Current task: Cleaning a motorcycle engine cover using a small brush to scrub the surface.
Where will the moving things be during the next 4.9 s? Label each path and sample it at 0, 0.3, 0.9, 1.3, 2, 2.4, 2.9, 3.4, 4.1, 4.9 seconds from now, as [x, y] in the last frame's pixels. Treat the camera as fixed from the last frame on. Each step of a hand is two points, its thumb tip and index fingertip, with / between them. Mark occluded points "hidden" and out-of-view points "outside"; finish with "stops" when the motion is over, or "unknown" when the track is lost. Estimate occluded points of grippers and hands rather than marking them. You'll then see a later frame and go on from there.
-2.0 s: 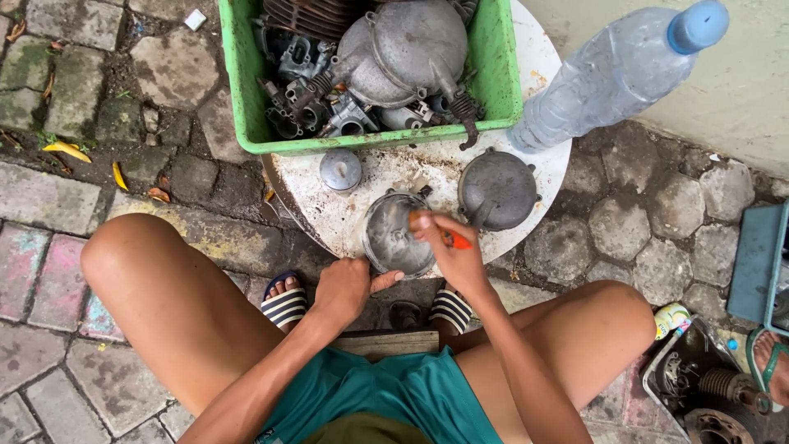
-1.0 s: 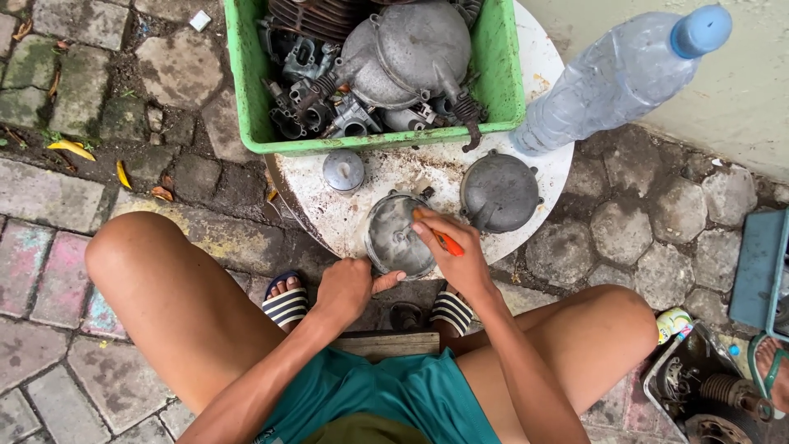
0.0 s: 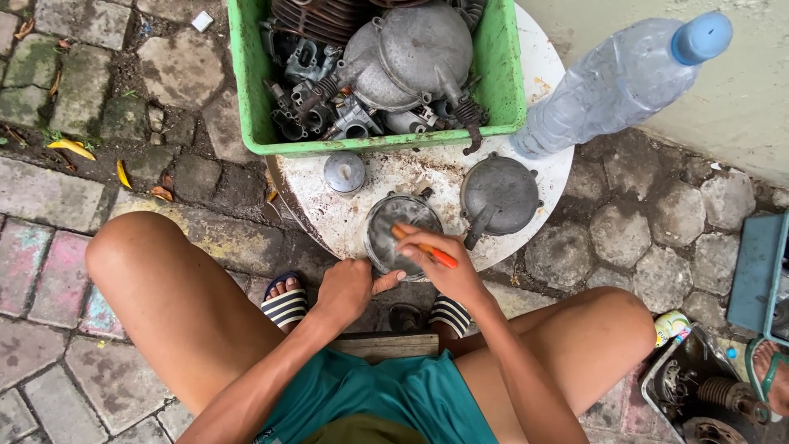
small orange-handled brush: [419, 244] [422, 243] [442, 231] [453, 235] [451, 233] [446, 234] [456, 235] [455, 240] [443, 247] [449, 240]
right hand: [399, 250]/[395, 249] [405, 247]/[404, 251] [420, 236]/[419, 239] [432, 222]/[431, 241] [435, 218]/[425, 224] [430, 220]/[424, 229] [437, 219]/[433, 237] [436, 227]/[431, 245] [433, 228]/[422, 249] [441, 220]/[428, 237]

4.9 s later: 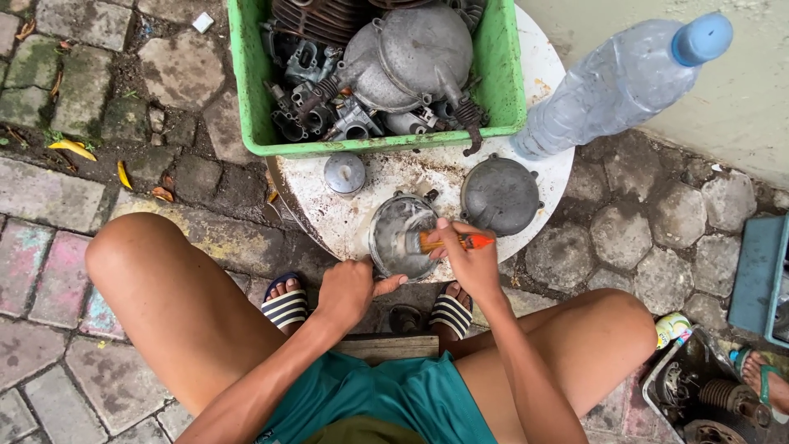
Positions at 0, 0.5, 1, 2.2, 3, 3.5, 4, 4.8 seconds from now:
small orange-handled brush: [449, 241] [441, 238] [447, 233] [432, 233] [426, 248] [430, 235] [433, 238] [442, 256]
left hand: [402, 283]/[367, 282] [403, 281]/[366, 281] [403, 281]/[368, 280] [401, 272]/[367, 285] [401, 278]/[366, 285] [403, 280]/[366, 282] [400, 280]/[365, 284] [386, 250]/[365, 262]
right hand: [441, 220]/[428, 238] [424, 235]/[419, 238] [430, 222]/[424, 225] [417, 235]/[411, 233] [407, 247]/[400, 255] [411, 230]/[405, 237] [411, 237]/[409, 238] [428, 253]/[421, 258]

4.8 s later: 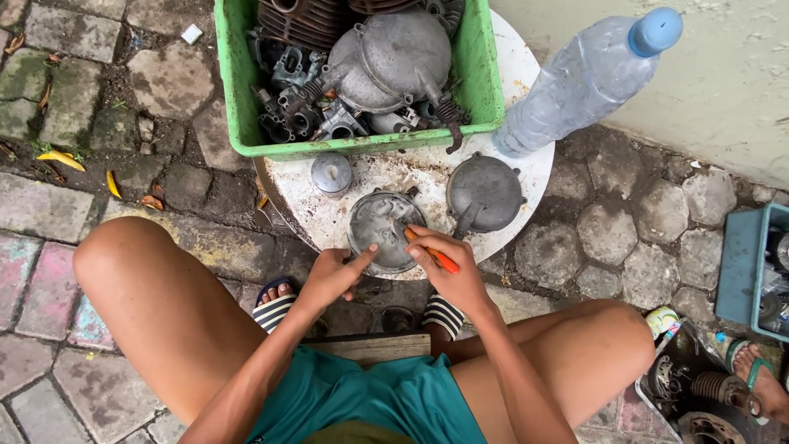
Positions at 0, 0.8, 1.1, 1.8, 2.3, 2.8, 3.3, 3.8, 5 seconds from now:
small orange-handled brush: [428, 249] [457, 260] [464, 256] [450, 249] [437, 236] [394, 232] [427, 223] [395, 228] [417, 243]
round soapy metal engine cover: [387, 231] [402, 231] [405, 230] [408, 236] [391, 229] [386, 224] [389, 227] stops
left hand: [374, 246]/[354, 261] [385, 264]/[368, 260] [392, 264]/[368, 252] [397, 267]/[375, 253] [383, 256]/[367, 259] [386, 246]/[358, 273] [385, 250]/[365, 270] [384, 256]/[359, 276] [385, 271]/[363, 269]
right hand: [413, 246]/[407, 252] [439, 255]/[433, 259] [446, 250]/[442, 253] [436, 240]/[427, 245] [423, 226]/[415, 234] [376, 230]/[371, 236] [409, 212]/[405, 222] [373, 223]/[369, 234] [397, 242]/[392, 253]

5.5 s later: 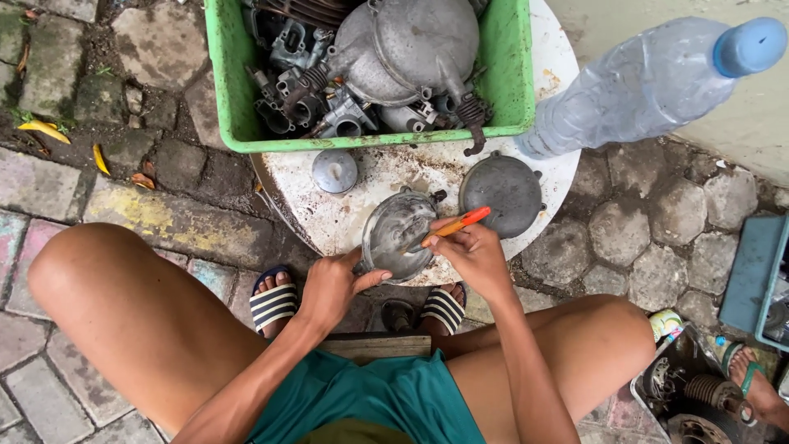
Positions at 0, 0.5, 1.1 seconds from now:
small orange-handled brush: [449, 228] [427, 258] [430, 262]
right hand: [433, 241]/[430, 224] [404, 259]/[406, 254] [409, 258]/[412, 257]

